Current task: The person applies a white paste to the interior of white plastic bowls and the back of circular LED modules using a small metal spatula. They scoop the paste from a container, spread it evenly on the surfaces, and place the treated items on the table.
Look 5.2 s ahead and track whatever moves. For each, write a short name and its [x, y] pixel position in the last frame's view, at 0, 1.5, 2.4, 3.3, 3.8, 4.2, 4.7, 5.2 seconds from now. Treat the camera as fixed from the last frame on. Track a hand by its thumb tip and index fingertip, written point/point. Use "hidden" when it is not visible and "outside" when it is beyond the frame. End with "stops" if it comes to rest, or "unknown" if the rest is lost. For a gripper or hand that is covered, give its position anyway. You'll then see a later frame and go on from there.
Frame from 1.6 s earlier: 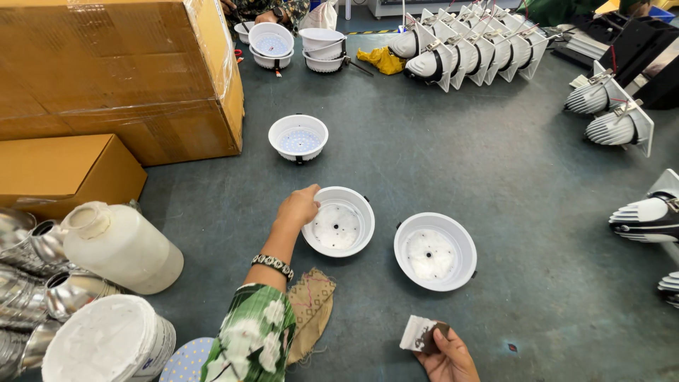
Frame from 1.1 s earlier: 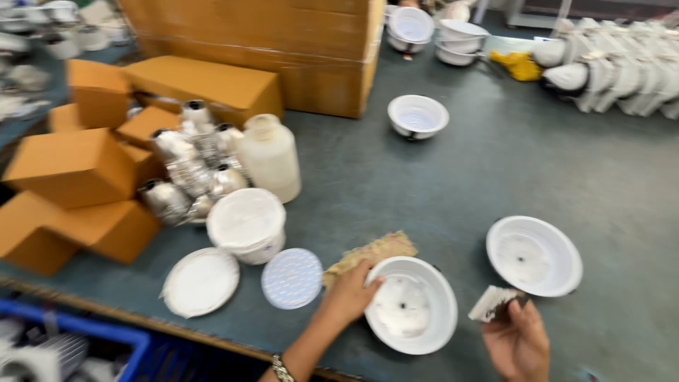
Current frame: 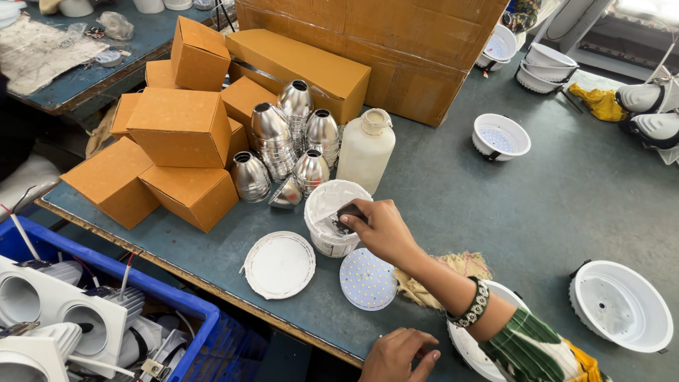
white plastic bowl: [483, 334] [483, 323] stops
small metal spatula: [344, 220] [489, 314] [475, 316] [495, 325] [501, 313] [489, 302] [490, 302] [461, 317]
left hand: [435, 354]/[429, 345] [453, 302]/[452, 286] [450, 298]/[452, 282] [457, 312]/[458, 289] stops
right hand: [343, 216]/[345, 212] [503, 342]/[492, 320] [495, 343]/[480, 324] [522, 355]/[503, 329] [516, 331]/[508, 315] [503, 317]/[497, 304] [500, 308]/[499, 299] [474, 336]/[462, 321]

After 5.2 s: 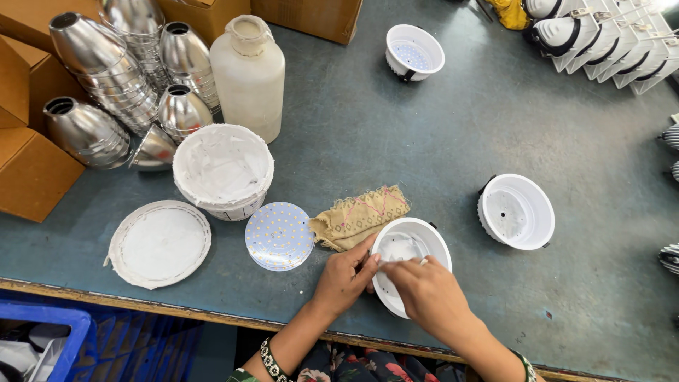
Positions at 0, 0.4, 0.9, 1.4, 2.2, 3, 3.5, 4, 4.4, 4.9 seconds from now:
white plastic bowl: [411, 263] [411, 265] [403, 258] [403, 257] [402, 258] [402, 255] [398, 256] [396, 248] [396, 260] [395, 266]
small metal spatula: [385, 264] [398, 263] [384, 267] [389, 254] [404, 239] [382, 272] [386, 241] [436, 244] [432, 254] [382, 243]
left hand: [378, 257]/[379, 231] [379, 253]/[381, 228] [369, 248]/[371, 225] [369, 247]/[372, 224] [371, 248]/[373, 224] [367, 244]/[370, 222] [364, 244]/[366, 221] [363, 264]/[358, 252] [354, 243]/[342, 225] [365, 243]/[364, 229]
right hand: [399, 281]/[386, 268] [423, 281]/[404, 264] [410, 291]/[385, 280] [406, 274]/[391, 260] [417, 257]/[407, 240] [403, 291]/[381, 279] [410, 250]/[392, 243] [443, 251]/[437, 237] [445, 255]/[437, 243] [396, 263]/[383, 248]

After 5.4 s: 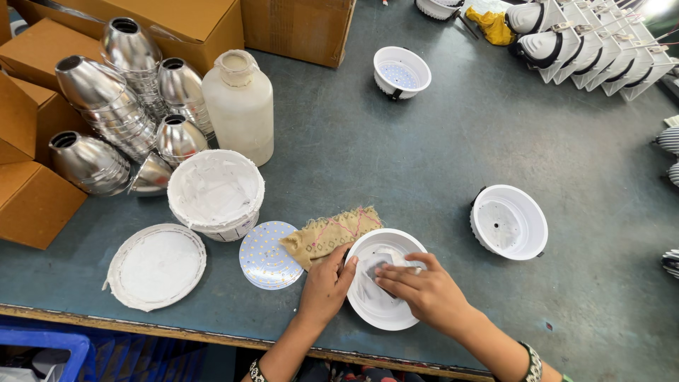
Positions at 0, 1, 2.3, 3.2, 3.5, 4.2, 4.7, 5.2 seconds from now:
white plastic bowl: [386, 278] [394, 289] [393, 290] [397, 282] [399, 279] [393, 291] stops
small metal spatula: [379, 273] [228, 205] [260, 179] [274, 220] [269, 229] [300, 203] [298, 201] [289, 216]
left hand: [356, 258]/[355, 244] [358, 263]/[358, 255] [358, 263]/[358, 255] [357, 267]/[353, 267] [356, 268]/[352, 262] [356, 265]/[356, 252] [356, 265]/[355, 253] [356, 267]/[352, 255]
right hand: [392, 289]/[378, 278] [229, 203]/[231, 198] [274, 170]/[269, 169] [287, 224]/[287, 210] [284, 236]/[284, 221] [310, 197]/[306, 196] [306, 195]/[301, 195] [298, 213]/[294, 207]

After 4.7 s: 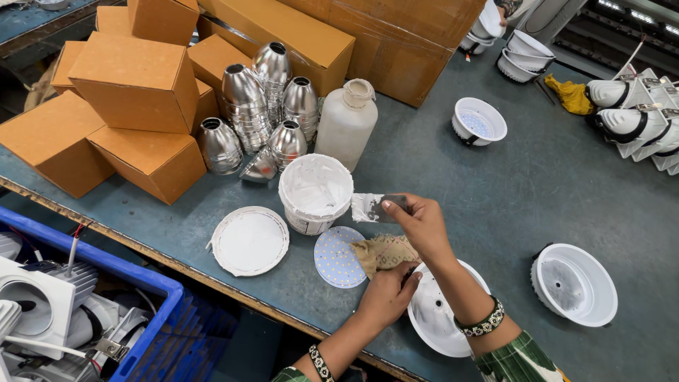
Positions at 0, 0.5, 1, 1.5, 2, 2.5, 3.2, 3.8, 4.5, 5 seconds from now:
white plastic bowl: [449, 308] [450, 306] [451, 305] [448, 305] [456, 290] stops
small metal spatula: [378, 208] [370, 217] [364, 218] [390, 209] [499, 291] [444, 278] [442, 271] [439, 276] [456, 278] [474, 285]
left hand: [418, 274]/[417, 265] [417, 276]/[413, 267] [416, 276]/[412, 274] [416, 275]/[417, 270] [426, 301]/[416, 297] [427, 292]/[416, 297] stops
right hand: [387, 204]/[381, 204] [380, 216]/[375, 212] [376, 215]/[370, 213] [412, 211]/[406, 203] [514, 299]/[511, 287] [460, 305]/[448, 285] [462, 292]/[448, 278] [465, 295]/[445, 285] [463, 298]/[459, 283] [485, 309]/[480, 291]

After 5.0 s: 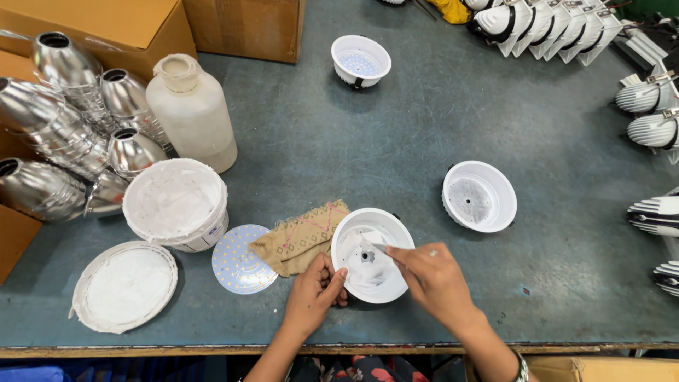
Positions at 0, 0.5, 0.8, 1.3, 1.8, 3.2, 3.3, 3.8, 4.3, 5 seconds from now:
white plastic bowl: [372, 255] [370, 258] [368, 257] [370, 258] [372, 257] [369, 257] [371, 258] [370, 258] [371, 259] [373, 269]
small metal spatula: [384, 248] [368, 259] [359, 235] [380, 246] [381, 262] [381, 261] [380, 272] [367, 277] [367, 281] [402, 255]
circular LED module: [245, 259] [245, 259] [245, 259] [245, 259] [245, 259] [245, 259] [245, 259] [245, 259] [245, 259] [235, 307]
left hand: [344, 272]/[335, 280] [345, 274]/[334, 281] [345, 276]/[333, 282] [345, 276]/[334, 282] [346, 276]/[335, 282] [344, 275]/[332, 282] [344, 276]/[333, 282] [344, 276]/[333, 282] [345, 276]/[335, 281] [253, 335]/[219, 280]
right hand: [400, 269]/[390, 253] [389, 269]/[370, 257] [379, 248]/[361, 235] [397, 260]/[386, 247] [406, 276]/[385, 261] [398, 279]/[386, 266] [391, 290]/[379, 276] [376, 296]/[368, 281] [376, 301]/[367, 286] [412, 264]/[409, 247]

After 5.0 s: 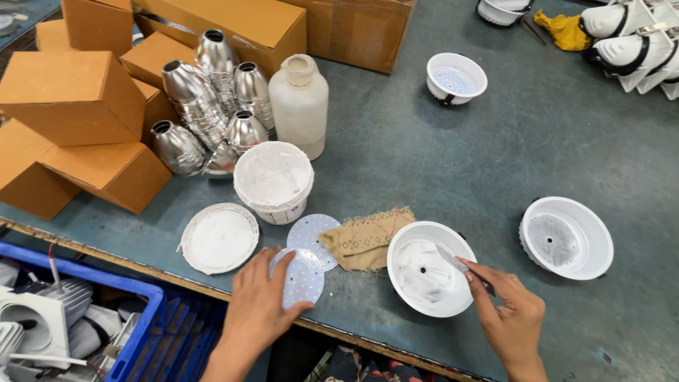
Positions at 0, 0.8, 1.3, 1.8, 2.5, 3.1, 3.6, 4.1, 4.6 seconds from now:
small metal spatula: [460, 266] [260, 183] [266, 165] [280, 185] [315, 183] [294, 273] [300, 298] [303, 308] [300, 311]
circular LED module: [296, 279] [231, 315] [237, 295] [229, 296] [236, 296] [276, 275] [279, 284] [285, 287] [287, 296]
left hand: [308, 305]/[290, 250] [225, 323]/[231, 259] [185, 312]/[209, 254] [182, 314]/[197, 259] [190, 310]/[204, 258] [216, 304]/[243, 228] [220, 324]/[241, 233] [230, 328]/[250, 237] [240, 349]/[251, 244]
right hand: [469, 278]/[469, 260] [265, 186]/[257, 184] [275, 160]/[266, 159] [289, 183]/[274, 179] [320, 176]/[316, 171] [342, 280]/[320, 267] [327, 334]/[314, 321] [353, 329]/[331, 323] [340, 333]/[322, 327]

